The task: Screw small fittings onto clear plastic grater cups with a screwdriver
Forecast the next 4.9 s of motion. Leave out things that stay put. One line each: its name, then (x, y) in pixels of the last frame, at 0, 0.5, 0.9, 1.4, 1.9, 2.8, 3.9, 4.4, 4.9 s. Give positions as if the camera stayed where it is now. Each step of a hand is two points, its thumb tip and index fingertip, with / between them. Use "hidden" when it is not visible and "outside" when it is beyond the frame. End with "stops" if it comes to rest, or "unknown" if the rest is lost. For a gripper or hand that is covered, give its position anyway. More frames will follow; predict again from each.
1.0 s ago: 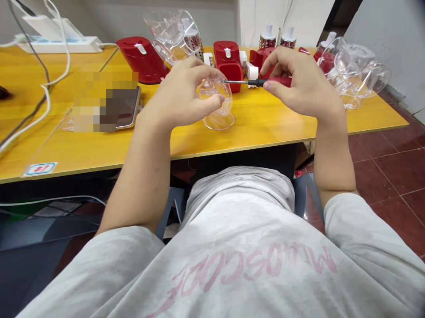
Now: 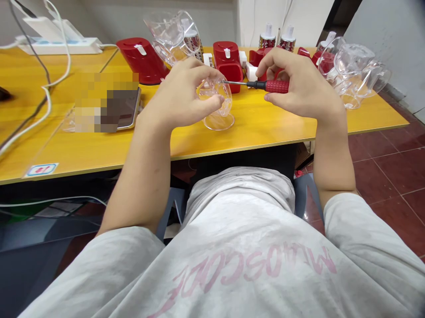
red and black screwdriver: (264, 85) (265, 83) (266, 83) (279, 79) (260, 77) (277, 91) (283, 97) (274, 105) (287, 99)
left hand: (217, 99)/(222, 81) (218, 99)/(222, 81) (218, 100)/(222, 81) (219, 98)/(222, 81) (219, 98)/(223, 82) (221, 104)/(224, 84) (225, 109)/(235, 85) (227, 104)/(233, 79) (227, 103)/(234, 79)
right hand: (267, 103)/(258, 87) (266, 105)/(256, 84) (270, 101)/(259, 86) (278, 98)/(271, 79) (243, 112)/(235, 87) (273, 99)/(278, 94) (275, 106)/(278, 97) (266, 113)/(268, 106) (280, 100)/(279, 102)

